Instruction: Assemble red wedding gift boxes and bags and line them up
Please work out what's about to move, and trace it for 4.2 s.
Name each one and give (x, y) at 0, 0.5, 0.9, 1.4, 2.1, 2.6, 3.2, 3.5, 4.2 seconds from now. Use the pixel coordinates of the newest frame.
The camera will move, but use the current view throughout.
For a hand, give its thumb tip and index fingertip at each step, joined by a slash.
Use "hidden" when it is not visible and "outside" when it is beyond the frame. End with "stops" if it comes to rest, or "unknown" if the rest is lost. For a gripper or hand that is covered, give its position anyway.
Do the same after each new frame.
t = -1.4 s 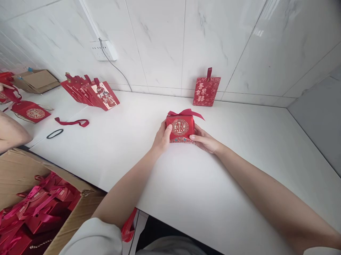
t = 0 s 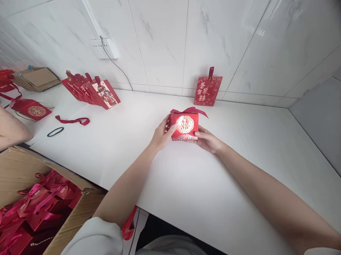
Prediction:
left hand: (176, 125)/(174, 115) (184, 134)/(178, 114) (182, 134)/(176, 115) (183, 135)/(179, 115) (179, 135)/(177, 116) (179, 134)/(177, 116) (179, 132)/(177, 116) stops
right hand: (194, 133)/(187, 123) (199, 124)/(191, 123) (198, 126)/(191, 120) (197, 127)/(190, 120) (195, 131)/(192, 116) (195, 129)/(193, 116) (195, 128)/(191, 118) (197, 126)/(191, 119) (196, 126)/(191, 121)

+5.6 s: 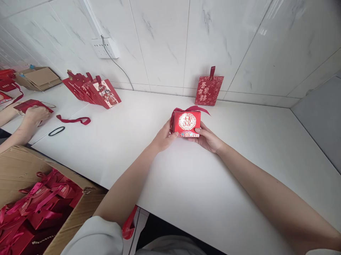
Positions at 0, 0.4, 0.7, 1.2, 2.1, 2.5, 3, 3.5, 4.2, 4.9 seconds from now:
red gift box with ribbon bow and gold emblem: (186, 123) (186, 123) (186, 123) (187, 124) (185, 119) (187, 122) (185, 125) (178, 120) (180, 120) (184, 124)
left hand: (179, 132)/(178, 118) (179, 133)/(178, 118) (179, 133)/(178, 117) (179, 133)/(176, 116) (167, 119)/(182, 123) (169, 122)/(170, 122) (175, 130)/(174, 117) (168, 120)/(177, 123) (170, 121)/(179, 124) (176, 130)/(173, 113)
right hand: (195, 129)/(192, 118) (195, 129)/(192, 118) (195, 129)/(192, 117) (195, 129)/(192, 118) (199, 123)/(189, 121) (196, 125)/(193, 117) (201, 123)/(191, 117) (193, 132)/(189, 116) (189, 135)/(191, 115) (198, 123)/(193, 111)

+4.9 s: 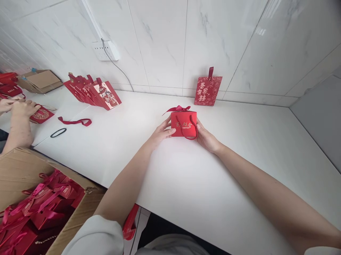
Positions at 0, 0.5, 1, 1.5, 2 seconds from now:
red gift box with ribbon bow and gold emblem: (184, 124) (183, 124) (181, 124) (179, 122) (176, 133)
left hand: (176, 130)/(172, 114) (175, 129)/(172, 114) (177, 126)/(176, 115) (169, 121)/(164, 111) (175, 140)/(160, 110)
right hand: (198, 123)/(192, 112) (195, 127)/(194, 112) (189, 134)/(195, 112) (187, 135)/(197, 112) (199, 129)/(201, 115)

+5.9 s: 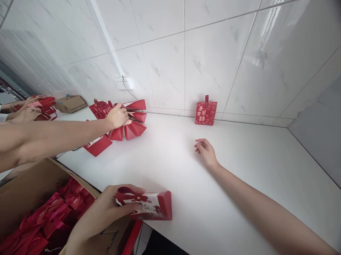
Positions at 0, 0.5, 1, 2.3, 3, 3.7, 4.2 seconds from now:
triangular red gift bag with white couple picture: (147, 204) (180, 155) (187, 135) (192, 147) (184, 139) (188, 154) (188, 157)
left hand: (141, 203)/(144, 193) (179, 165)/(180, 154) (178, 140)/(171, 132) (181, 144)/(183, 147) (173, 138)/(177, 133) (186, 147)/(183, 144) (186, 149)/(185, 147)
right hand: (198, 144)/(196, 142) (201, 140)/(196, 139) (193, 143)/(191, 138) (197, 142)/(190, 144) (194, 145)/(189, 137) (195, 137)/(194, 140) (192, 146)/(190, 147)

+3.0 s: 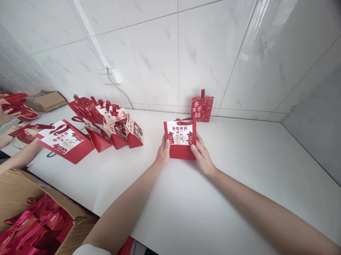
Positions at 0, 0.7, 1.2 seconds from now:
triangular red gift bag with white couple picture: (181, 140) (187, 158) (187, 162)
left hand: (168, 139)/(172, 133) (184, 149)/(180, 146) (185, 152)/(183, 149)
right hand: (192, 145)/(186, 136) (195, 138)/(194, 142) (192, 148)/(189, 150)

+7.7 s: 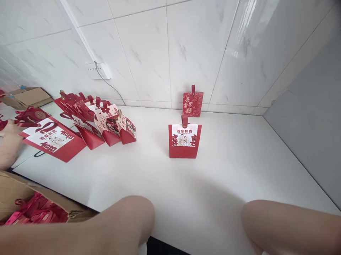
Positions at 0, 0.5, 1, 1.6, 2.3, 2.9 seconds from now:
triangular red gift bag with white couple picture: (184, 140) (184, 140) (181, 141) (179, 141) (178, 135) (180, 136)

